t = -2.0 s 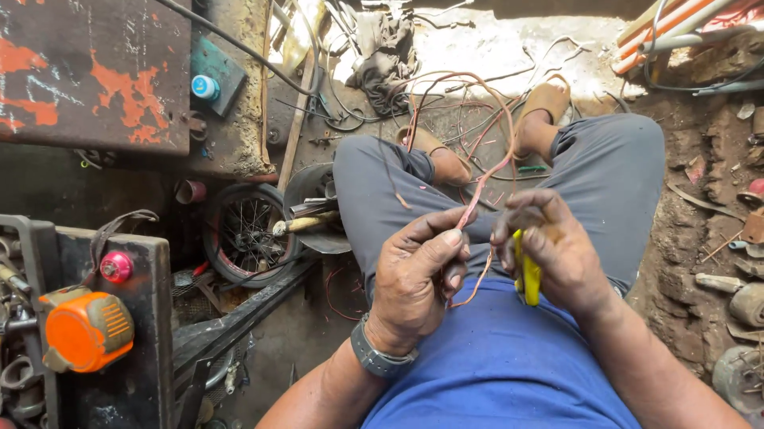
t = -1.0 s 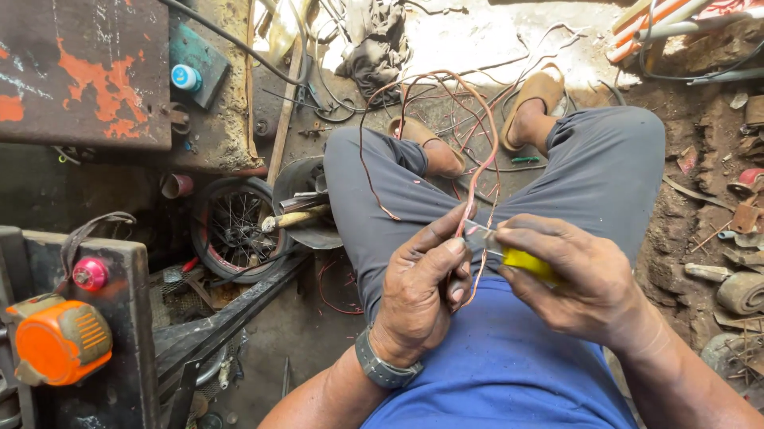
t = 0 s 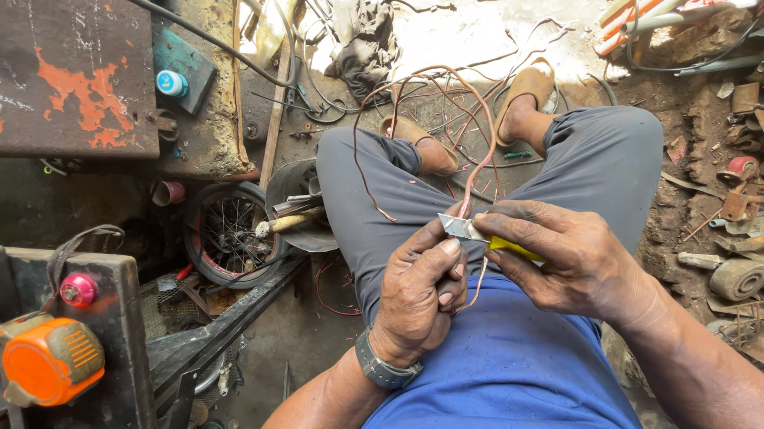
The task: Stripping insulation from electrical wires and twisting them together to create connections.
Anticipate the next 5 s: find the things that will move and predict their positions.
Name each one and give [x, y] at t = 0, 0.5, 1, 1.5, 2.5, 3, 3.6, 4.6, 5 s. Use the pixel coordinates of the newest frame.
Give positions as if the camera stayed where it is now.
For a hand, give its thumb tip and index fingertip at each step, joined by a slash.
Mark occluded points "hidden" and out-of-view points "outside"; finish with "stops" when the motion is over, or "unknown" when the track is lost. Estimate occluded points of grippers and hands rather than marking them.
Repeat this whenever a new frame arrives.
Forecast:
yellow utility knife: [513, 248] [522, 245] [524, 246] [517, 255] [514, 254] [514, 252] [507, 238] [529, 247] [503, 260]
copper wire with pink insulation: [469, 188] [474, 190] [480, 186] [472, 184] [475, 187] [476, 188] [473, 183] [502, 169] [490, 174]
left hand: [453, 247]/[464, 203] [454, 245]/[466, 207] [458, 243]/[475, 211] [447, 243]/[462, 212] [451, 250]/[466, 214] [452, 248]/[465, 211] [463, 217]/[465, 173] [489, 178]/[499, 168] [483, 216]/[497, 166]
right hand: [499, 258]/[483, 223] [506, 259]/[486, 223] [511, 253]/[490, 220] [499, 269]/[482, 225] [497, 266]/[472, 230] [495, 262]/[471, 219] [471, 243]/[480, 223] [492, 241]/[496, 241] [471, 250]/[476, 240]

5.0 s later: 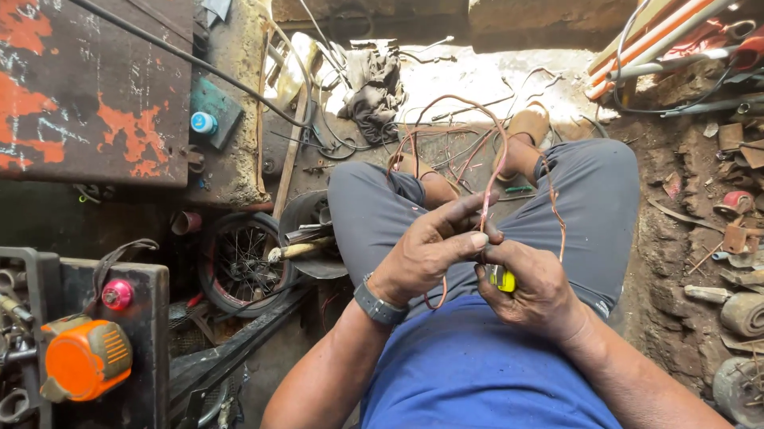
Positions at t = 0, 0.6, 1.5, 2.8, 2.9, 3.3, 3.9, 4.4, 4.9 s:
yellow utility knife: [501, 278] [530, 246] [552, 255] [538, 327] [527, 316] [580, 222] [556, 170] [573, 155] [573, 142]
copper wire with pink insulation: [487, 200] [488, 213] [513, 223] [514, 241] [497, 232] [486, 215] [465, 208] [493, 233] [481, 210]
left hand: [482, 237]/[494, 194] [475, 252]/[483, 222] [493, 277]/[506, 244] [500, 232]/[509, 195] [493, 246]/[516, 225] [469, 250]/[490, 230] [421, 237]/[438, 227] [449, 275]/[480, 260] [429, 243]/[455, 232]
right hand: [472, 269]/[477, 260] [511, 254]/[512, 225] [532, 259]/[523, 234] [495, 320]/[510, 332] [486, 304]/[502, 314] [531, 217]/[526, 188] [493, 200]/[498, 170] [525, 206]/[569, 170] [539, 196]/[575, 161]

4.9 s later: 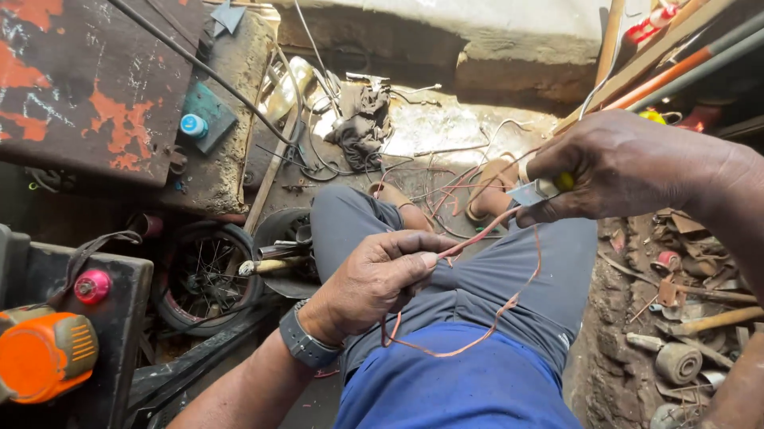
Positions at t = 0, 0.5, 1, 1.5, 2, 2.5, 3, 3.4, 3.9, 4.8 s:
yellow utility knife: [567, 179] [543, 216] [557, 260] [598, 205] [516, 277] [466, 278] [481, 265] [478, 275] [484, 273] [586, 203]
copper wire with pink insulation: [480, 235] [454, 240] [469, 275] [429, 226] [430, 235] [440, 234] [447, 228] [452, 230] [454, 223] [445, 233]
left hand: [429, 263]/[454, 255] [427, 256]/[453, 236] [428, 268]/[446, 272] [401, 256]/[415, 234] [405, 263]/[423, 235] [412, 270]/[432, 238] [416, 277]/[428, 244] [422, 275]/[439, 240] [421, 275]/[439, 239] [408, 292]/[431, 251]
right hand: [534, 226]/[568, 197] [492, 230]/[482, 203] [552, 295]/[558, 271] [612, 121]/[605, 115] [504, 297]/[500, 254] [455, 293]/[460, 256] [471, 279]/[477, 243] [465, 290]/[470, 255] [470, 288]/[476, 251] [577, 206]/[592, 187]

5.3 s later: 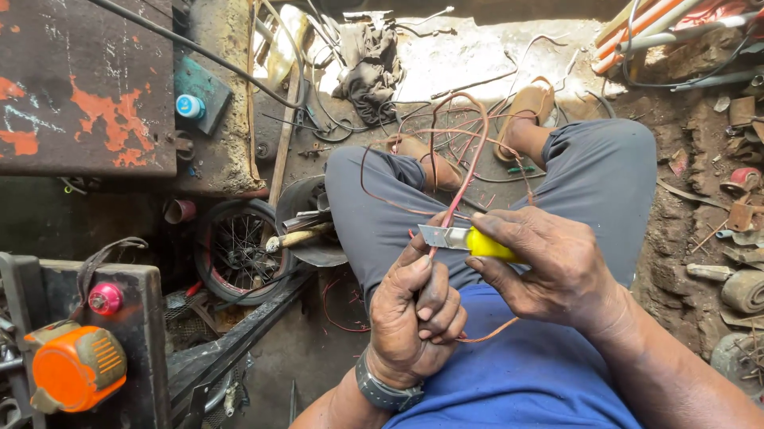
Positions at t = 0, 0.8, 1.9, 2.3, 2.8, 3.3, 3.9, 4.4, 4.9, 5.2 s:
yellow utility knife: [487, 243] [498, 239] [499, 216] [595, 162] [477, 255] [496, 207] [494, 246] [506, 235] [518, 257] [558, 283]
copper wire with pink insulation: [457, 198] [460, 195] [461, 189] [461, 215] [449, 203] [443, 214] [457, 192] [478, 198] [476, 208] [470, 205]
left hand: [423, 259]/[442, 211] [427, 264]/[442, 214] [429, 258]/[447, 214] [422, 286]/[446, 232] [419, 261]/[442, 211] [418, 272]/[439, 216] [428, 221]/[446, 192] [474, 202]/[484, 172] [473, 211]/[477, 205] [437, 194]/[447, 176]
right hand: [477, 258]/[479, 219] [483, 255]/[487, 215] [486, 230]/[492, 197] [575, 166]/[595, 142] [471, 274]/[469, 232] [495, 217]/[503, 185] [458, 250]/[485, 221] [463, 221]/[480, 200] [485, 227]/[491, 229] [525, 257]/[520, 256]

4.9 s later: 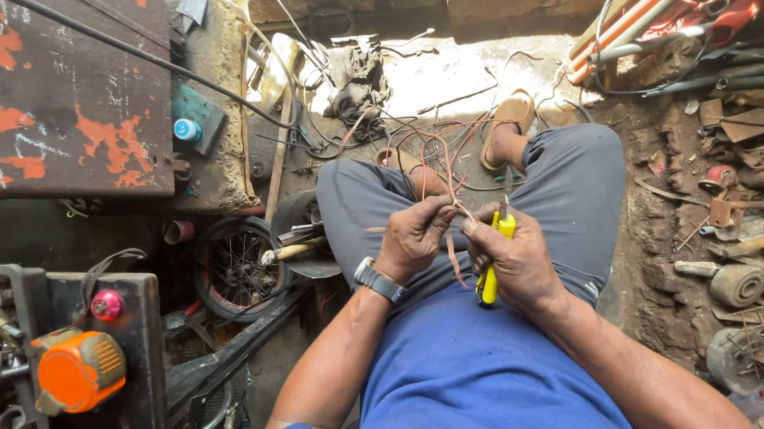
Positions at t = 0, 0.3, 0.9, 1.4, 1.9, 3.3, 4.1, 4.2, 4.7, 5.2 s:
yellow utility knife: [498, 250] [534, 271] [459, 287] [522, 147] [502, 106] [458, 223] [548, 145] [506, 177] [458, 226] [458, 221]
copper wire with pink insulation: [457, 207] [451, 204] [420, 206] [441, 207] [442, 189] [431, 190] [427, 195] stops
left hand: [456, 210]/[459, 205] [422, 196]/[430, 180] [422, 206]/[425, 184] [396, 230]/[419, 207] [420, 221]/[436, 194] [414, 231]/[427, 188] [404, 256]/[419, 208] [406, 250]/[421, 207] [406, 241]/[423, 200] [406, 241]/[422, 197]
right hand: [466, 224]/[472, 225] [502, 248]/[498, 248] [435, 294]/[432, 274] [493, 183]/[487, 163] [478, 131]/[510, 96] [442, 228]/[434, 204] [536, 145]/[537, 124] [486, 178]/[488, 153] [439, 233]/[433, 212] [439, 229]/[433, 207]

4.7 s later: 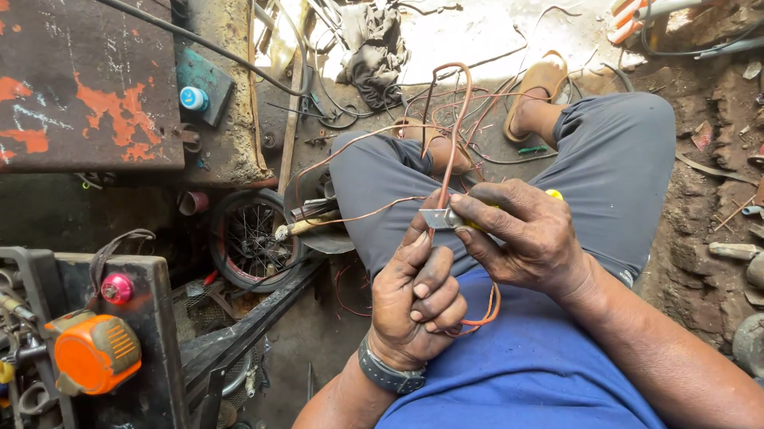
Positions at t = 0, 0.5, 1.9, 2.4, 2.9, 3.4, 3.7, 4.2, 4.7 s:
yellow utility knife: [482, 218] [482, 213] [478, 181] [479, 223] [528, 178] [492, 216] [496, 210] stops
copper wire with pink insulation: [446, 182] [445, 181] [450, 194] [444, 184] [449, 201] [455, 183] [455, 180] stops
left hand: [423, 234]/[443, 188] [424, 234]/[442, 184] [428, 242]/[441, 194] [421, 227]/[435, 193] [427, 247]/[441, 212] [432, 229]/[444, 187] [433, 236]/[445, 183] [435, 236]/[448, 180] [438, 245]/[446, 185]
right hand: [460, 225]/[455, 202] [461, 220]/[456, 198] [474, 182]/[466, 145] [453, 229]/[447, 216] [496, 172]/[504, 152] [468, 223]/[464, 210] [473, 211]/[471, 198] [478, 217]/[475, 204] [477, 217]/[472, 202]

